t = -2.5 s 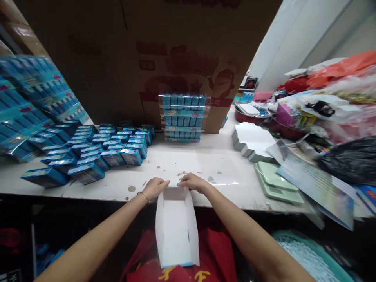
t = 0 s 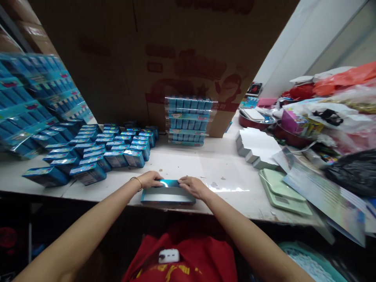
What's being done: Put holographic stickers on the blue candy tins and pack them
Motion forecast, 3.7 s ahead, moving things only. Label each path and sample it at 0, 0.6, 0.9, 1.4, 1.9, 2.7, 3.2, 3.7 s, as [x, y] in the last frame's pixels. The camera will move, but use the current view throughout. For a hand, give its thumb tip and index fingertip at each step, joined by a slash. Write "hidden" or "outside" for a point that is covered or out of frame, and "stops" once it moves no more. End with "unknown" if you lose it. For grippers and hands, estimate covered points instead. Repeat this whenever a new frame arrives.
bunch of three blue candy tins: [136, 155] [136, 155] [136, 155] [136, 155] [136, 153] [139, 159] [141, 158] [171, 166]
left hand: [163, 183]/[164, 182] [156, 189]/[157, 186] [157, 186]/[158, 177] [123, 169]/[119, 161] [128, 162]/[121, 156] [136, 165]/[130, 153] [140, 165]/[131, 148] [169, 178]/[157, 153]
right hand: [182, 185]/[177, 180] [184, 177]/[182, 172] [177, 183]/[181, 172] [140, 146]/[144, 137] [139, 144]/[142, 142] [136, 143]/[133, 144] [144, 143]/[145, 141] [177, 157]/[177, 152]

